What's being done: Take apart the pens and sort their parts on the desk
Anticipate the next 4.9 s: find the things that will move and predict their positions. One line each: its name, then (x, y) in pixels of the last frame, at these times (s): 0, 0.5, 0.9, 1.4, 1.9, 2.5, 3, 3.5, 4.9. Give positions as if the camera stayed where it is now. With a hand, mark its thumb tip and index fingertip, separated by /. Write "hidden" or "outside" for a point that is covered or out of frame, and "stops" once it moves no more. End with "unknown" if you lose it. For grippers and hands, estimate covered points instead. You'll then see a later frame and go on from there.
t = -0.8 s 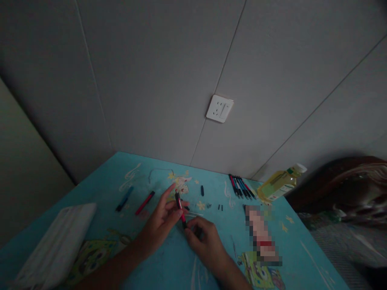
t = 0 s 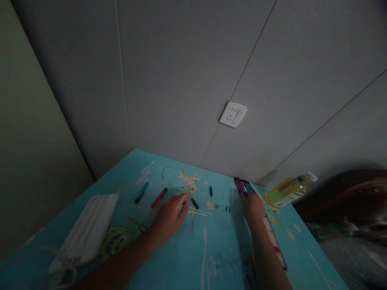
red pen barrel: (159, 198) (162, 188) (173, 194) (187, 211) (181, 209) (187, 200) (197, 202) (191, 199) (190, 222)
thin white ink refill: (201, 212) (201, 212) (201, 212) (201, 212) (201, 212) (201, 212) (201, 212) (203, 211) (210, 212)
left hand: (187, 203)/(192, 199) (166, 195)/(166, 189) (174, 196)/(176, 191) (190, 206)/(189, 200) (188, 200)/(183, 195) (180, 198)/(182, 195) (190, 203)/(190, 197) (192, 207)/(189, 199) (198, 226)/(200, 226)
right hand: (243, 194)/(243, 197) (199, 219)/(197, 216) (201, 217)/(203, 217) (205, 216)/(205, 216) (225, 209)/(224, 207) (229, 210)/(229, 212) (218, 211)/(214, 210) (210, 215)/(206, 208) (210, 216)/(207, 215)

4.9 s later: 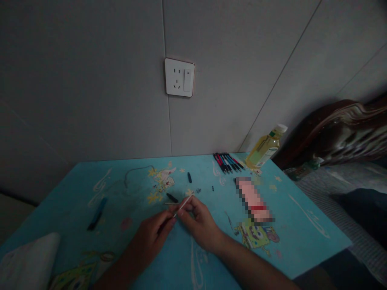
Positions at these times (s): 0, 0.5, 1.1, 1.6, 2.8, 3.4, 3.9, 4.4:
thin white ink refill: (182, 206) (173, 205) (124, 185) hidden (171, 215) (169, 215) (167, 220) (166, 218)
left hand: (175, 224)/(178, 222) (169, 216)/(171, 222) (134, 198)/(137, 209) unknown
right hand: (181, 211)/(180, 210) (179, 213)/(175, 210) (202, 191)/(198, 189) (183, 208)/(184, 206) (180, 216)/(173, 216) (182, 214)/(177, 212) (180, 219)/(174, 215) (178, 222)/(173, 210)

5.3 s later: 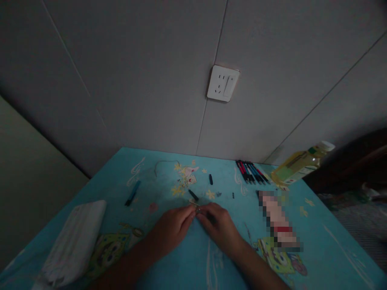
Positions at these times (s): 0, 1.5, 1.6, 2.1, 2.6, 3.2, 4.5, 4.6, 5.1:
red pen barrel: hidden hidden hidden (191, 219) (193, 212) (193, 214) (186, 202) (186, 203) (180, 221)
black pen grip: (210, 179) (206, 201) (205, 202) (199, 215) (196, 212) (200, 215) (193, 199) (194, 199) (192, 202)
left hand: (194, 214)/(197, 220) (190, 209)/(193, 212) (190, 210)/(194, 212) (195, 223)/(195, 216) (191, 215)/(196, 212) (192, 217)/(198, 214) (187, 206)/(189, 202) (187, 206)/(190, 202) (191, 208)/(194, 197)
right hand: (200, 217)/(198, 215) (211, 204)/(206, 201) (210, 205)/(205, 202) (200, 220)/(197, 212) (200, 215)/(198, 213) (204, 210)/(202, 222) (218, 198)/(217, 193) (219, 197)/(218, 192) (216, 197)/(214, 197)

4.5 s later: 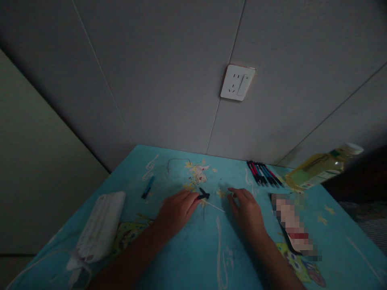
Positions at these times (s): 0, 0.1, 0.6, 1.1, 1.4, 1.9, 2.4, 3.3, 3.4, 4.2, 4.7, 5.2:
red pen barrel: (197, 198) (197, 199) (191, 216) (203, 210) (199, 214) (197, 209) (193, 196) (192, 197) (190, 199) (232, 167) (249, 168) (248, 168)
thin white ink refill: (214, 206) (214, 206) (214, 206) (214, 206) (214, 206) (214, 206) (214, 206) (214, 206) (214, 206) (214, 206) (214, 206) (203, 202)
black pen grip: (204, 196) (205, 196) (203, 198) (215, 204) (213, 205) (208, 208) (211, 201) (211, 210) (209, 212) (240, 182) (246, 179) (250, 176)
left hand: (198, 202)/(200, 199) (199, 202)/(201, 199) (203, 204)/(205, 194) (207, 212)/(212, 206) (203, 209)/(209, 208) (199, 212)/(205, 204) (196, 194)/(190, 179) (183, 188)/(183, 183) (181, 190)/(182, 185) (183, 177)/(186, 176) (170, 177)/(173, 178) (157, 181)/(158, 183)
right hand: (229, 197)/(228, 192) (230, 196)/(229, 191) (227, 196)/(225, 196) (226, 200)/(224, 195) (223, 204)/(221, 199) (217, 206)/(216, 214) (219, 205)/(217, 205) (220, 209)/(212, 226) (220, 207)/(212, 229) (243, 188)/(238, 196) (253, 179)/(257, 185) (209, 206)/(211, 206)

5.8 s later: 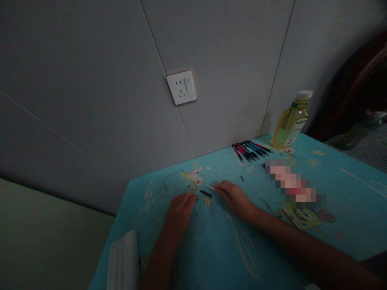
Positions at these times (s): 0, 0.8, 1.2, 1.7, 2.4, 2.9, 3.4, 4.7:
blue pen barrel: hidden (202, 214) (192, 208) hidden hidden hidden hidden hidden
thin white ink refill: (210, 187) (214, 195) (198, 194) (191, 195) (205, 208) (205, 206) hidden hidden
black pen grip: (206, 193) (206, 193) (206, 193) (206, 193) (206, 193) (206, 193) (206, 194) (212, 198)
small pen spring: (242, 178) (242, 178) hidden hidden hidden (210, 202) hidden hidden
left hand: (193, 205)/(200, 198) (208, 209)/(212, 204) (200, 201)/(202, 199) (193, 196)/(200, 203) (209, 208)/(214, 211) (208, 207)/(215, 212) (203, 204)/(206, 205) (206, 206)/(212, 203)
right hand: (217, 190)/(213, 192) (218, 191)/(218, 191) (222, 190)/(218, 186) (242, 178)/(242, 179) (218, 192)/(216, 189) (214, 199)/(214, 197) (213, 201)/(210, 192) (217, 197)/(212, 196)

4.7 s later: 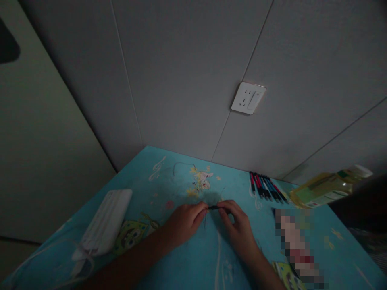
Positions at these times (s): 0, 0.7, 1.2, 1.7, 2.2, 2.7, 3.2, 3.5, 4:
blue pen barrel: hidden hidden (203, 210) (204, 199) (200, 196) (203, 198) (204, 200) (189, 185) (198, 189)
black pen grip: (213, 208) (211, 212) (212, 210) (220, 207) (211, 210) (215, 208) (217, 212) (204, 192) (213, 196)
left hand: (207, 212)/(211, 212) (204, 215)/(210, 211) (203, 214)/(208, 209) (202, 198)/(202, 197) (195, 191)/(193, 184) (197, 194)/(194, 188) (198, 195)/(193, 188) (183, 183)/(180, 179) (191, 188)/(187, 184)
right hand: (222, 210)/(217, 207) (219, 217)/(213, 214) (215, 217)/(213, 208) (225, 206)/(223, 219) (215, 216)/(211, 212) (220, 208)/(214, 209) (226, 204)/(216, 225) (230, 202)/(230, 201) (229, 204)/(228, 200)

